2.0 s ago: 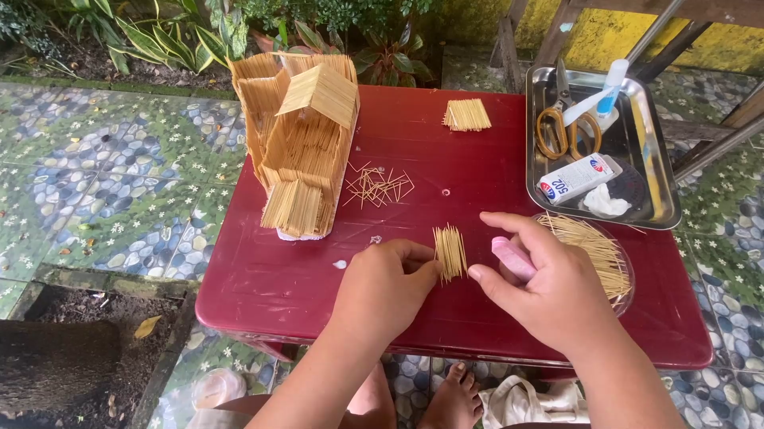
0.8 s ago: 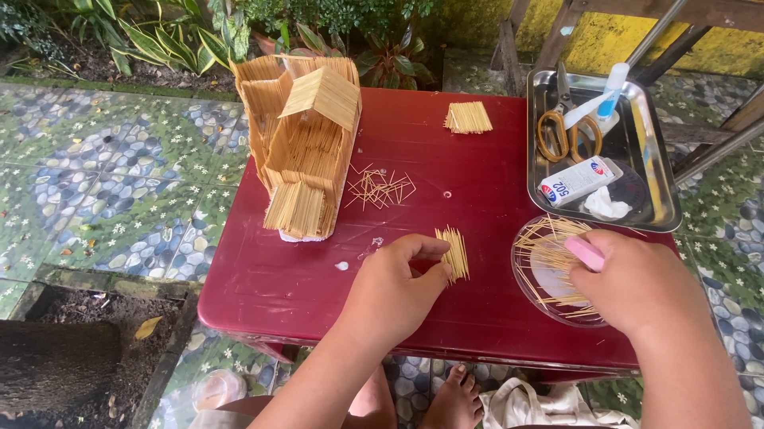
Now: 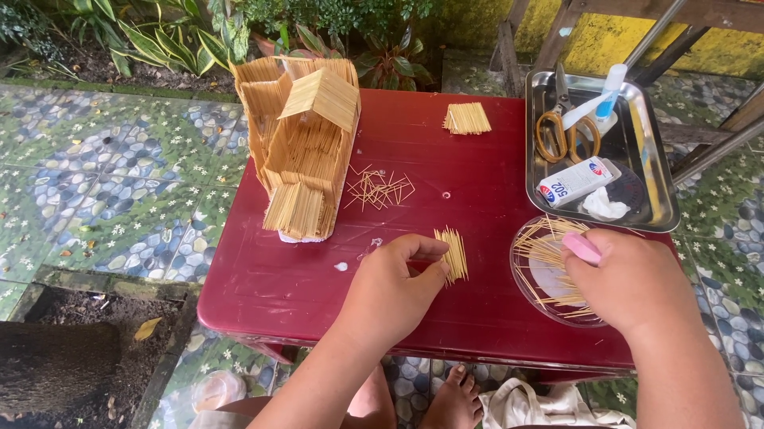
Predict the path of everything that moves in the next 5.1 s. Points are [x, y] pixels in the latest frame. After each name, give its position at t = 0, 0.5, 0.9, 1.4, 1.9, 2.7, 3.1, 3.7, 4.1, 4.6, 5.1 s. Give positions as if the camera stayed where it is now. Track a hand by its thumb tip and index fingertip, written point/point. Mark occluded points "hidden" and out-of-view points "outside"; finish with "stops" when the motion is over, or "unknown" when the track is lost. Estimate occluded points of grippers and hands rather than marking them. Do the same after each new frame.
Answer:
pink nail file: [583, 248] [583, 233] [520, 245] [478, 265] [484, 251] [496, 239] [484, 241] [484, 263] [483, 264] [487, 257] [482, 263]
wooden toothpick: hidden hidden [472, 271] [468, 259] [463, 256] [464, 257] [464, 262] [455, 278] [458, 288] stops
left hand: [442, 263]/[447, 250] [446, 260]/[453, 250] [472, 280]/[473, 287] [466, 275]/[465, 271] [459, 266]/[462, 272] [455, 271]/[464, 277] [458, 276]/[460, 281] [455, 260]/[451, 275] [466, 274]/[464, 271] [466, 272]/[464, 276] [464, 274]/[464, 283]
right hand: [571, 253]/[591, 283] [542, 237]/[539, 237] [479, 249]/[477, 255] [471, 266]/[471, 284] [481, 254]/[487, 284] [499, 239]/[493, 250] [478, 245]/[479, 267] [474, 265]/[465, 281] [468, 265]/[470, 285] [477, 259]/[484, 284] [468, 265]/[470, 284]

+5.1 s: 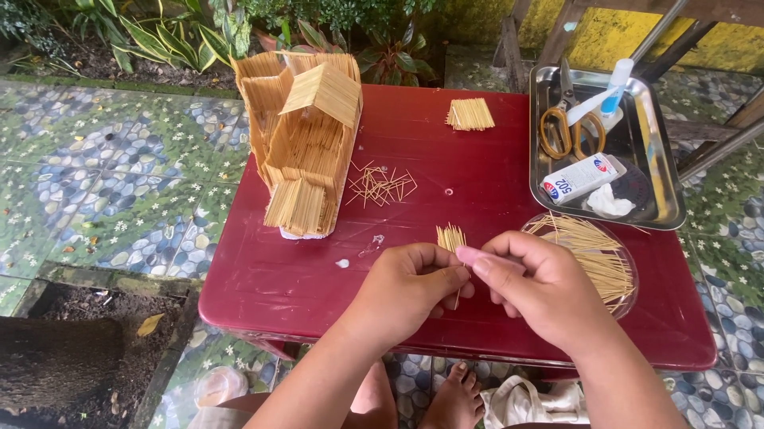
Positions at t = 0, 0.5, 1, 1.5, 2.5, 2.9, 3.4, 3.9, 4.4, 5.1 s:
pink nail file: [485, 260] [483, 255] [495, 275] [491, 280] [489, 279] [491, 280] [492, 279] [493, 279] [505, 269] [545, 250]
left hand: [467, 271]/[466, 279] [461, 273]/[465, 276] [464, 266]/[465, 269] [465, 269]/[468, 269] [463, 270]/[463, 275] [462, 271]/[464, 275] [464, 272]/[465, 283] [463, 269]/[465, 281] [442, 263]/[443, 269] [435, 269]/[442, 242]
right hand: [471, 261]/[473, 281] [472, 258]/[470, 264] [454, 309]/[461, 231] [452, 317]/[453, 249] [454, 316]/[457, 245] [457, 315]/[459, 247] [457, 313]/[462, 244] [457, 311]/[458, 241] [468, 290]/[473, 227] [525, 258]/[516, 242]

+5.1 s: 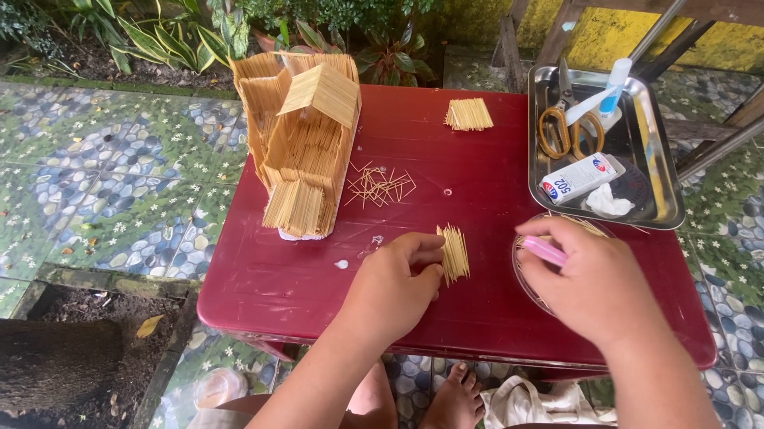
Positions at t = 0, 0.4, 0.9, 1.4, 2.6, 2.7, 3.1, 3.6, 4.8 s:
pink nail file: [544, 250] [572, 254] [571, 253] [577, 244] [485, 263] [486, 266] [488, 260] [489, 261] [481, 259]
wooden toothpick: hidden hidden hidden hidden hidden [467, 251] [466, 256] [464, 262] [456, 270]
left hand: [434, 269]/[441, 242] [426, 249]/[435, 229] [425, 246]/[436, 231] [427, 247]/[440, 234] [458, 263]/[459, 269] [460, 267]/[459, 272] [464, 268]/[460, 277] [462, 269]/[460, 286] [461, 255]/[451, 270]
right hand: [524, 258]/[515, 242] [564, 269]/[581, 281] [561, 266]/[570, 256] [560, 250]/[569, 272] [474, 273]/[460, 261] [475, 275]/[462, 270] [479, 264]/[474, 284] [474, 264]/[468, 277] [473, 260]/[467, 285]

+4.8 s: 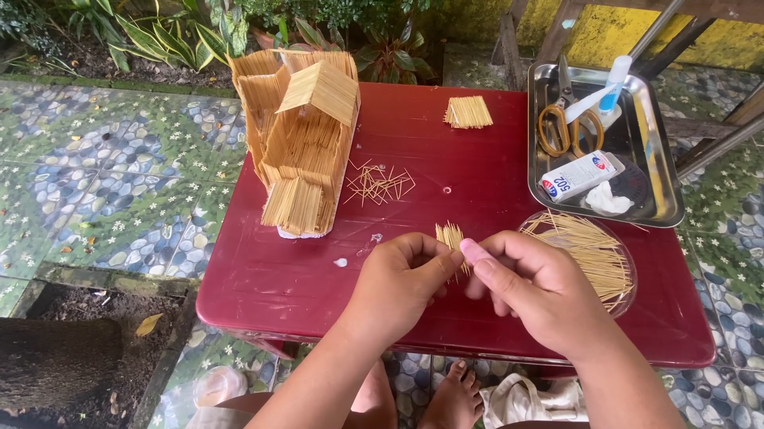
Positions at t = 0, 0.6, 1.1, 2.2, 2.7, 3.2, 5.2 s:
pink nail file: [480, 256] [488, 265] [488, 258] [496, 271] [505, 286] [487, 286] [555, 371]
wooden toothpick: [455, 268] [463, 272] [459, 281] [458, 270] [428, 259] hidden hidden
left hand: [460, 253]/[451, 268] [469, 271]/[462, 289] [466, 272]/[463, 291] [460, 264]/[462, 274] [450, 250]/[448, 257] [432, 230]/[434, 239] unknown
right hand: [472, 258]/[467, 283] [473, 267]/[478, 291] [471, 262]/[479, 287] [450, 313]/[459, 229] [456, 307]/[465, 279] [455, 298]/[465, 292] [481, 328]/[476, 322]

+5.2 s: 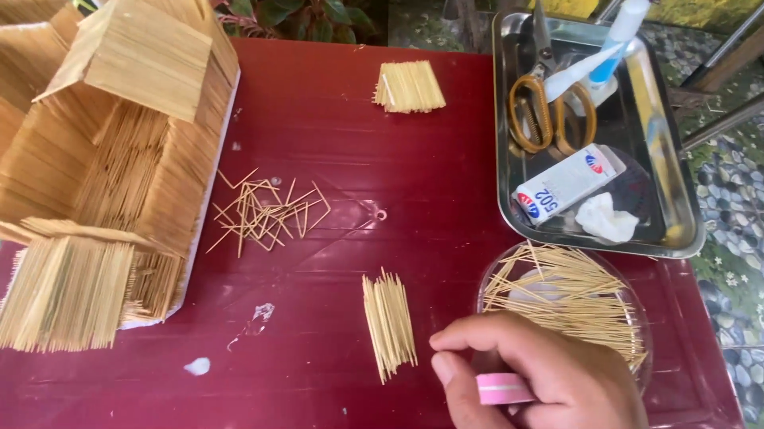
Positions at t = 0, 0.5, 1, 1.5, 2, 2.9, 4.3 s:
pink nail file: [505, 389] [484, 291] [468, 265] [485, 274] [488, 281] [468, 297] [470, 296]
wooden toothpick: hidden hidden hidden [369, 285] [426, 261] [438, 286] [441, 288]
right hand: [441, 350]/[436, 345] [450, 292]/[444, 287] [455, 266]/[449, 264] [461, 273]/[457, 264] [450, 297]/[457, 245] [428, 323]/[437, 255] [432, 324]/[440, 258]

